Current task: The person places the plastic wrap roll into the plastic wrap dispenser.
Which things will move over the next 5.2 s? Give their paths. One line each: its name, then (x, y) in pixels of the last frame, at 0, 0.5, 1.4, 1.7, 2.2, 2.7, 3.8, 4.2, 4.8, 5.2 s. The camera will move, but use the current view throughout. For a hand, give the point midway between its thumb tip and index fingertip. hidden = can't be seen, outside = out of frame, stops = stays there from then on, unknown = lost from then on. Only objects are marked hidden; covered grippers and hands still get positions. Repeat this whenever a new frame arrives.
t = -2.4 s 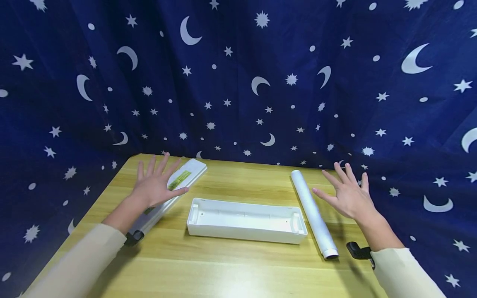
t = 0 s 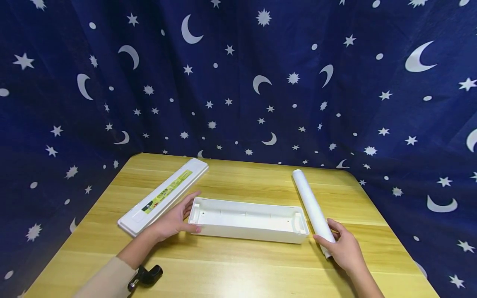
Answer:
white plastic wrap roll: (314, 212) (314, 211) (314, 211) (313, 210) (314, 209) (313, 206) (305, 192) (299, 190) (285, 193) (274, 195)
right hand: (328, 230) (328, 231) (329, 231) (330, 229) (331, 228) (329, 224) (327, 210) (324, 207) (313, 208) (306, 210)

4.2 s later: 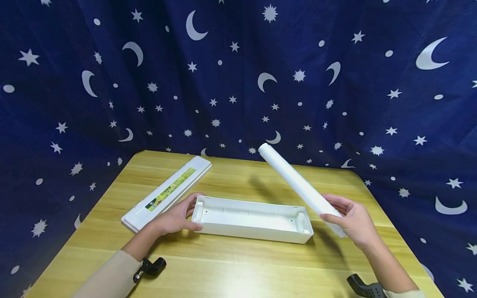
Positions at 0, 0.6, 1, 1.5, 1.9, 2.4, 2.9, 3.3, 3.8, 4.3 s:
white plastic wrap roll: (303, 190) (289, 192) (278, 195) (271, 197) (265, 202) (260, 210) (256, 213) stops
right hand: (329, 207) (318, 208) (310, 210) (304, 211) (299, 212) (295, 215) (291, 217) stops

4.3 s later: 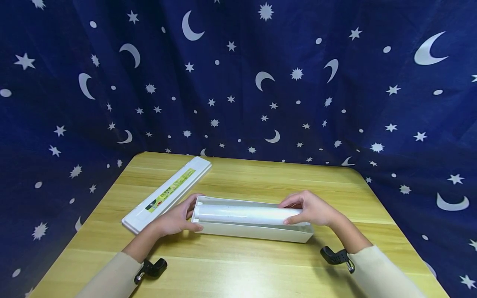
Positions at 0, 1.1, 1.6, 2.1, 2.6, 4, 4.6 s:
left hand: (209, 214) (208, 214) (208, 214) (208, 214) (208, 214) (163, 213) (153, 217)
right hand: (287, 219) (287, 222) (290, 220) (303, 212) (312, 214) (309, 222) (310, 223)

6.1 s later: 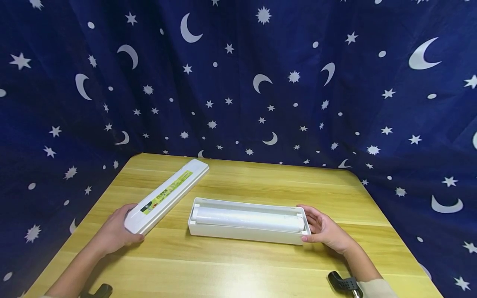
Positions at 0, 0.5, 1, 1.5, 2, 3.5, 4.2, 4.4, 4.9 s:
white dispenser lid with yellow-green label: (167, 195) (168, 192) (169, 192) (171, 191) (171, 187) (192, 184) (205, 186) (209, 187) (217, 193)
left hand: (142, 224) (141, 220) (143, 218) (144, 215) (142, 212) (151, 205) (162, 203) (165, 203) (171, 206)
right hand: (307, 224) (307, 224) (307, 224) (306, 224) (306, 224) (307, 223) (304, 212) (300, 207) (294, 198)

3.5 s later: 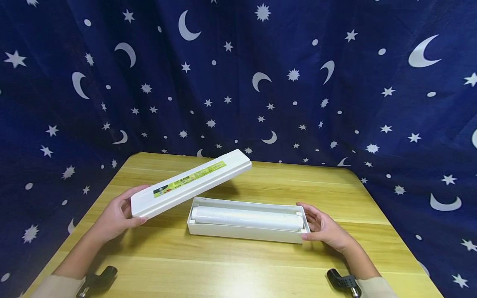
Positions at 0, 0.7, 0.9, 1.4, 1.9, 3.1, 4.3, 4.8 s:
white dispenser lid with yellow-green label: (191, 183) (204, 185) (209, 187) (216, 192) (226, 203) (234, 200) (242, 201) (244, 203)
left hand: (150, 204) (161, 202) (164, 203) (170, 205) (179, 212) (185, 203) (192, 200) (194, 202)
right hand: (307, 222) (303, 211) (299, 206) (294, 196) (289, 195) (295, 200) (303, 205) (304, 208)

